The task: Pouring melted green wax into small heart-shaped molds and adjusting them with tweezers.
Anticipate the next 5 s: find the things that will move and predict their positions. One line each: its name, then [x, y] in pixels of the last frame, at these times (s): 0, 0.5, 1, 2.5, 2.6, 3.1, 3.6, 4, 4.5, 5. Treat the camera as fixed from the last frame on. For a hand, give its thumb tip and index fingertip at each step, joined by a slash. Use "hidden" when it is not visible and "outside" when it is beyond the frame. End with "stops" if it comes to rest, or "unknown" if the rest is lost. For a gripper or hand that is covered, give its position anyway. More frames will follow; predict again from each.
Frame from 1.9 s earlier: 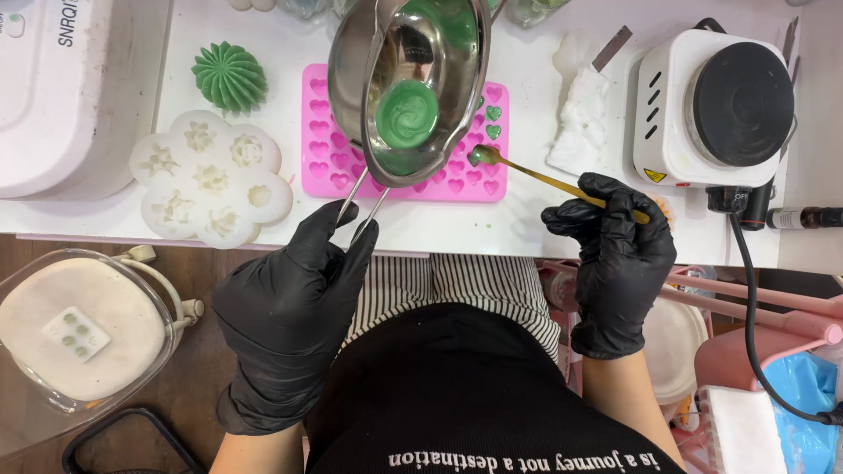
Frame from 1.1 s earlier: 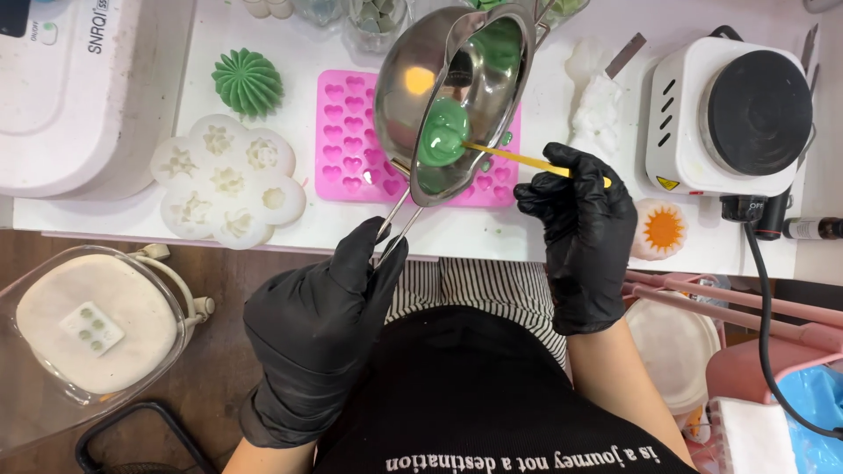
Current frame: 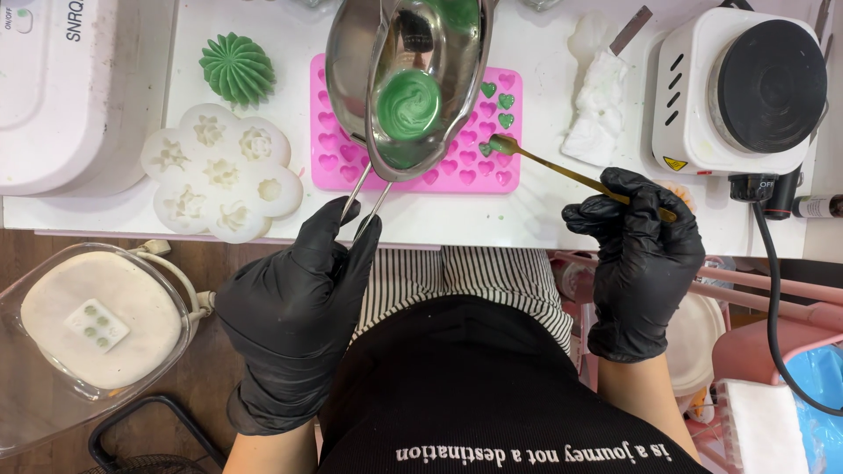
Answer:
stainless steel melting pot: [407, 82] [435, 88] [467, 92] [429, 84] [443, 88] [465, 93] [405, 80] [413, 83] [419, 84] [446, 90]
long gold spoon: [582, 179] [579, 162] [535, 152] [584, 174] [585, 163] [541, 159] [575, 173] [589, 177] [585, 170] [538, 145]
left hand: [364, 223]/[347, 194] [380, 231]/[364, 207] [399, 241]/[383, 213] [379, 231]/[360, 206] [387, 235]/[370, 211] [400, 241]/[383, 213] [363, 228]/[340, 199] [367, 226]/[347, 200] [371, 229]/[352, 200] [382, 240]/[364, 212]
right hand: [642, 199]/[621, 182] [653, 180]/[622, 162] [605, 169]/[577, 150] [653, 194]/[624, 179] [658, 187]/[627, 167] [613, 171]/[583, 155] [640, 190]/[616, 173] [652, 198]/[633, 182] [651, 186]/[622, 174] [599, 159]/[579, 141]

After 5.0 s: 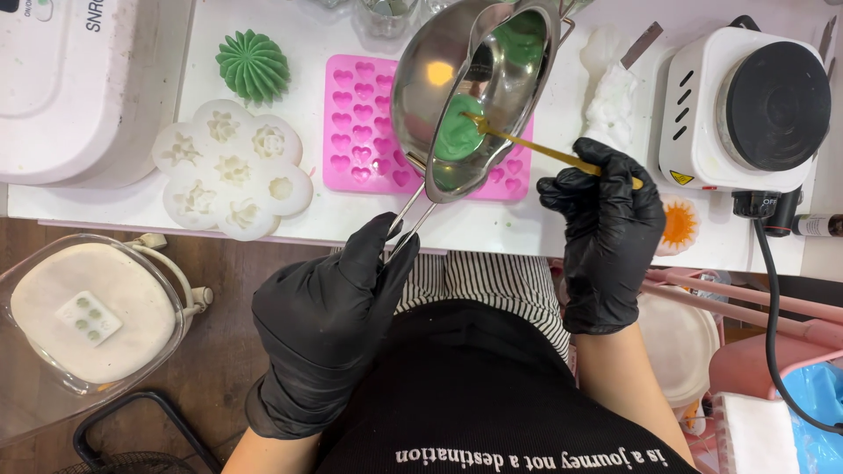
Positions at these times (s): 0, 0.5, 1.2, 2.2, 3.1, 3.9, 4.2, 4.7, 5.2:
stainless steel melting pot: [474, 96] [436, 91] [424, 89] [449, 98] [415, 90] [441, 98] [456, 102] [430, 93] [413, 92]
long gold spoon: [553, 154] [564, 173] [570, 185] [541, 159] [575, 189] [547, 144] [523, 156] [555, 172] [568, 186]
left hand: [402, 241]/[386, 213] [379, 234]/[363, 206] [375, 231]/[357, 205] [388, 242]/[372, 212] [369, 232]/[348, 206] [383, 243]/[364, 215] [393, 246]/[377, 218] [376, 236]/[359, 211] [367, 235]/[343, 208]
right hand: [614, 171]/[594, 152] [634, 190]/[608, 171] [636, 200]/[612, 187] [606, 167]/[582, 154] [635, 208]/[613, 191] [610, 162]/[587, 145] [586, 168]/[559, 151] [625, 185]/[597, 169] [633, 200]/[607, 188]

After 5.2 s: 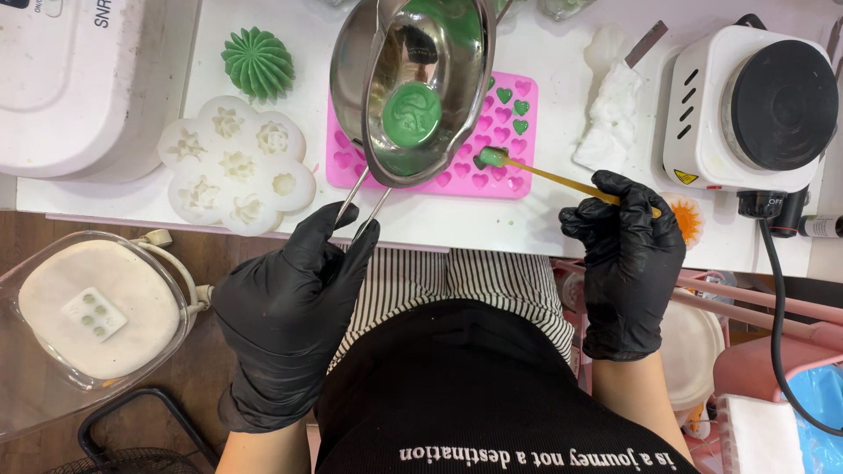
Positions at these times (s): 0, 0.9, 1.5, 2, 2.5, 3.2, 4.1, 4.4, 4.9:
stainless steel melting pot: [412, 87] [431, 96] [448, 98] [409, 87] [408, 87] [429, 92] [394, 86] [367, 82] [380, 82]
long gold spoon: [569, 183] [561, 156] [528, 160] [572, 182] [583, 187] [537, 138] [554, 170] [560, 182] [562, 177]
left hand: [367, 230]/[343, 202] [376, 239]/[359, 212] [386, 241]/[370, 213] [362, 231]/[341, 205] [361, 229]/[340, 205] [376, 240]/[353, 213] [350, 232]/[327, 205] [335, 226]/[307, 205] [341, 228]/[317, 203]
right hand: [634, 197]/[608, 185] [630, 176]/[605, 158] [596, 171]/[569, 155] [638, 198]/[615, 183] [649, 206]/[623, 188] [603, 152]/[577, 135] [624, 183]/[594, 167] [624, 190]/[596, 180] [631, 184]/[602, 174]

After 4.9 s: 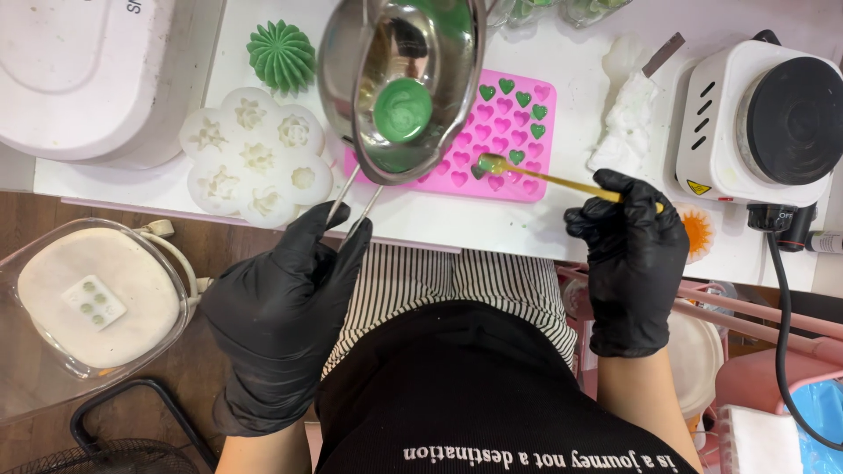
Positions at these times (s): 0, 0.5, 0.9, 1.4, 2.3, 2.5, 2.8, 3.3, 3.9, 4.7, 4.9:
stainless steel melting pot: [402, 84] [445, 94] [443, 95] [413, 88] [415, 88] [426, 91] [447, 94] [434, 91] [423, 89] [441, 94] [446, 95]
long gold spoon: [570, 184] [543, 138] [521, 153] [567, 184] [571, 178] [560, 148] [528, 145] [544, 171] [577, 193] [530, 132] [519, 147]
left hand: [355, 226]/[333, 201] [384, 241]/[368, 215] [382, 240]/[364, 214] [364, 230]/[343, 205] [368, 229]/[348, 204] [373, 234]/[353, 210] [385, 239]/[365, 217] [375, 233]/[356, 209] [371, 228]/[351, 204] [379, 238]/[362, 215] [384, 241]/[364, 217]
right hand: [639, 194]/[610, 183] [607, 151]/[582, 135] [589, 163]/[561, 149] [635, 199]/[609, 183] [636, 195]/[612, 178] [629, 166]/[606, 147] [595, 155]/[570, 141] [615, 183]/[585, 168] [637, 212]/[616, 194] [602, 149]/[574, 131] [583, 155]/[556, 140]

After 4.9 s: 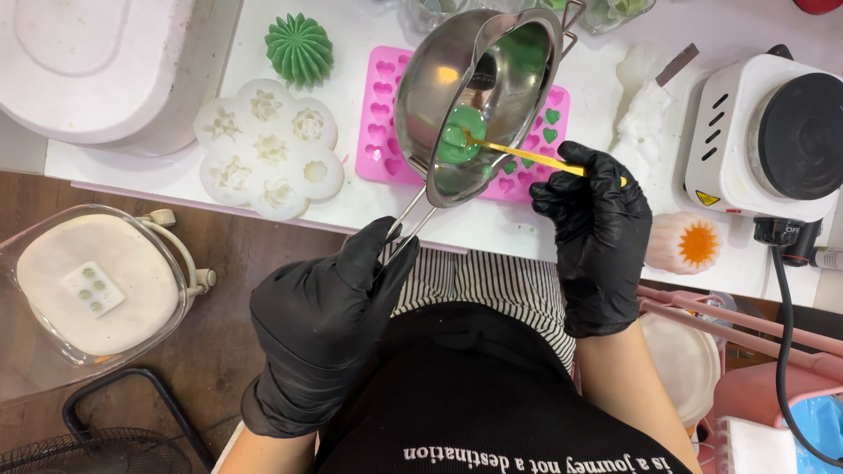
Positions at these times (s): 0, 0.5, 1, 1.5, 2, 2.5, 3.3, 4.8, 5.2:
stainless steel melting pot: [477, 104] [455, 94] [446, 94] [464, 97] [481, 105] [443, 94] [437, 96] [451, 95] [429, 92]
long gold spoon: [537, 158] [580, 189] [592, 207] [581, 164] [547, 162] [588, 194] [576, 199] [557, 172] [579, 189]
left hand: [404, 245]/[387, 221] [391, 235]/[374, 209] [388, 233]/[370, 210] [397, 238]/[381, 213] [409, 245]/[393, 221] [385, 232]/[367, 209] [381, 234]/[360, 210] [385, 240]/[368, 213] [371, 231]/[352, 208]
right hand: [602, 170]/[574, 153] [652, 204]/[623, 188] [655, 228]/[631, 211] [661, 185]/[630, 167] [616, 179]/[590, 159] [654, 211]/[627, 196] [640, 211]/[616, 200] [632, 185]/[601, 167] [649, 200]/[617, 191]

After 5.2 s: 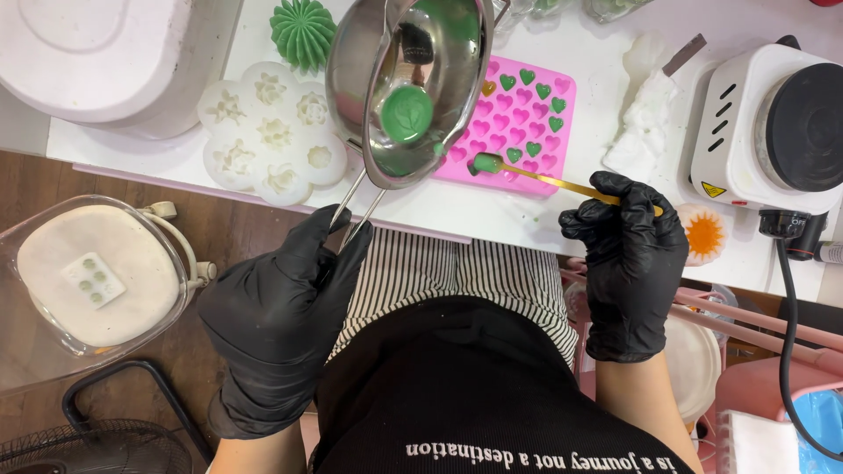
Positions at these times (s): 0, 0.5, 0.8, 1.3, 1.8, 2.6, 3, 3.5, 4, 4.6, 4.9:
stainless steel melting pot: [410, 88] [413, 88] [435, 92] [455, 98] [421, 88] [414, 94] [429, 98] [453, 104] [408, 92] stops
long gold spoon: [568, 186] [570, 189] [580, 160] [526, 155] [553, 177] [573, 195] [561, 163] [522, 163] [555, 182] [569, 194] [568, 178]
left hand: [355, 228]/[334, 205] [358, 229]/[337, 206] [372, 234]/[353, 209] [381, 244]/[363, 216] [358, 233]/[342, 206] [356, 236]/[335, 210] [362, 244]/[346, 218] [379, 246]/[361, 219] [350, 231]/[329, 208] stops
right hand: [637, 195]/[606, 187] [635, 208]/[613, 190] [659, 177]/[627, 165] [591, 165]/[564, 148] [620, 189]/[595, 172] [637, 211]/[619, 196] [633, 187]/[609, 165] [588, 174]/[560, 159] [622, 196]/[594, 182] [632, 209]/[610, 195] [640, 199]/[611, 178]

